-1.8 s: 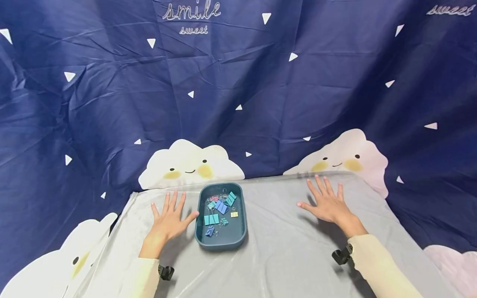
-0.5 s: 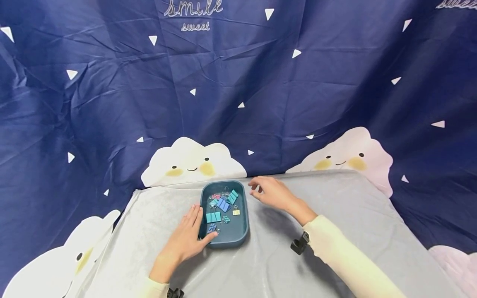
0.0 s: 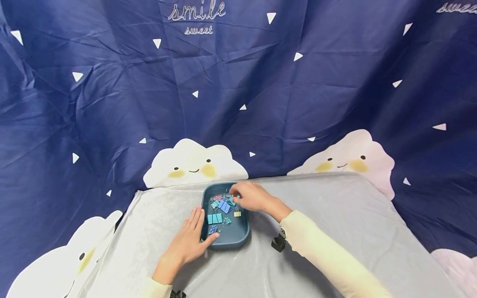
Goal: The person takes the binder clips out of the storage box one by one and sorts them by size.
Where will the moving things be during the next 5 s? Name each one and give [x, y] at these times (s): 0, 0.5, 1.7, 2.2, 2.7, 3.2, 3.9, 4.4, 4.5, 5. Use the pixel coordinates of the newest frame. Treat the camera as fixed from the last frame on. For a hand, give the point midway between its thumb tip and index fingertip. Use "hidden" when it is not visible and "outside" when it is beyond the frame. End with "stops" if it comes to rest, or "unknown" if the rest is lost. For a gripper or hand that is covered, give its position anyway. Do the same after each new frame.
large teal binder clip: [215, 219] [215, 219] [212, 227] [212, 226] [214, 225] [215, 220] [224, 213] [238, 202] [242, 201] [261, 194]
right hand: [236, 198] [221, 203] [223, 221] [217, 220] [219, 222] [221, 218] [231, 209] [245, 198] [249, 196] [269, 190]

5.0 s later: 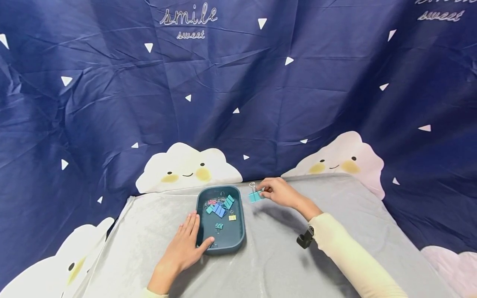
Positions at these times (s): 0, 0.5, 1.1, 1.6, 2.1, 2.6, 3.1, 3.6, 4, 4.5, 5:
large teal binder clip: [256, 196] [266, 198] [267, 199] stops
right hand: [263, 193] [275, 193] [276, 195] [278, 196] [279, 195] [273, 191] [253, 194] [232, 198] [223, 195] [222, 197] [228, 214]

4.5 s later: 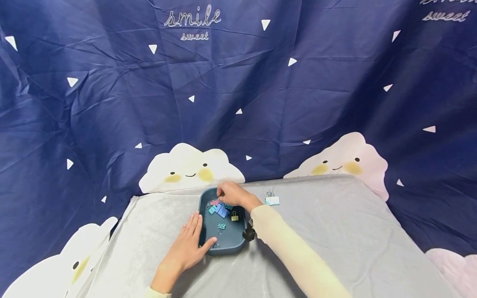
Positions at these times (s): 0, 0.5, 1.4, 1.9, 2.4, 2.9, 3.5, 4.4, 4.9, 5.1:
large blue binder clip: [223, 211] [220, 215] [217, 208] [215, 203] [215, 200] [218, 200] [217, 200] [225, 195] [234, 195] [237, 196]
right hand: [225, 198] [231, 214] [227, 207] [223, 199] [224, 195] [225, 199] [224, 196] [229, 191] [236, 193] [240, 193]

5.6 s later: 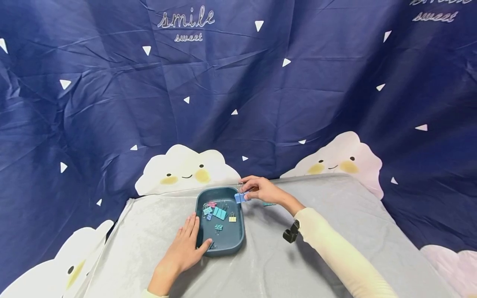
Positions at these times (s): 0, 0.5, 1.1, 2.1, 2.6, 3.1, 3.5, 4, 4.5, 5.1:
large blue binder clip: [241, 198] [253, 196] [262, 194] [282, 195] [286, 196] [289, 196] stops
right hand: [248, 195] [260, 191] [270, 188] [290, 190] [295, 191] [298, 192] [299, 193] [299, 193] [299, 194] [301, 189]

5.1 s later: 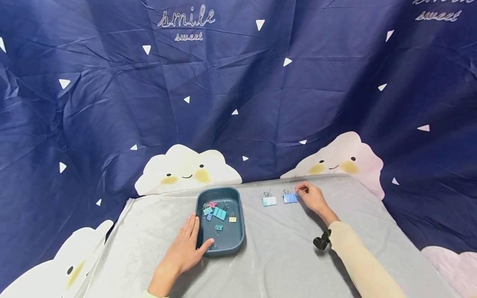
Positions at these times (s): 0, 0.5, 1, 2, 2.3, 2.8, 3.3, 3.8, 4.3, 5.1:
right hand: [302, 190] [293, 188] [282, 189] [242, 187] [235, 188] [225, 193] [224, 197] [229, 209] stops

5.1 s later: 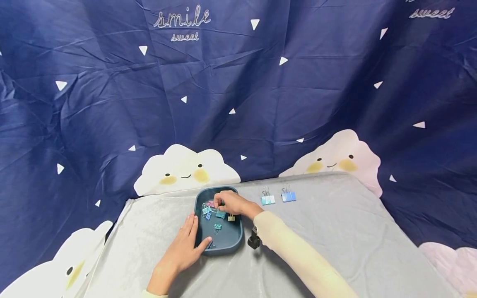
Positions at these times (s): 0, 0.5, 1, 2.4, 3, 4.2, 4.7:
large teal binder clip: [221, 214] [220, 213] [220, 212] [247, 201] [269, 196] [300, 197] [306, 197]
right hand: [224, 209] [225, 208] [225, 206] [255, 197] [277, 193] [311, 191] [317, 191]

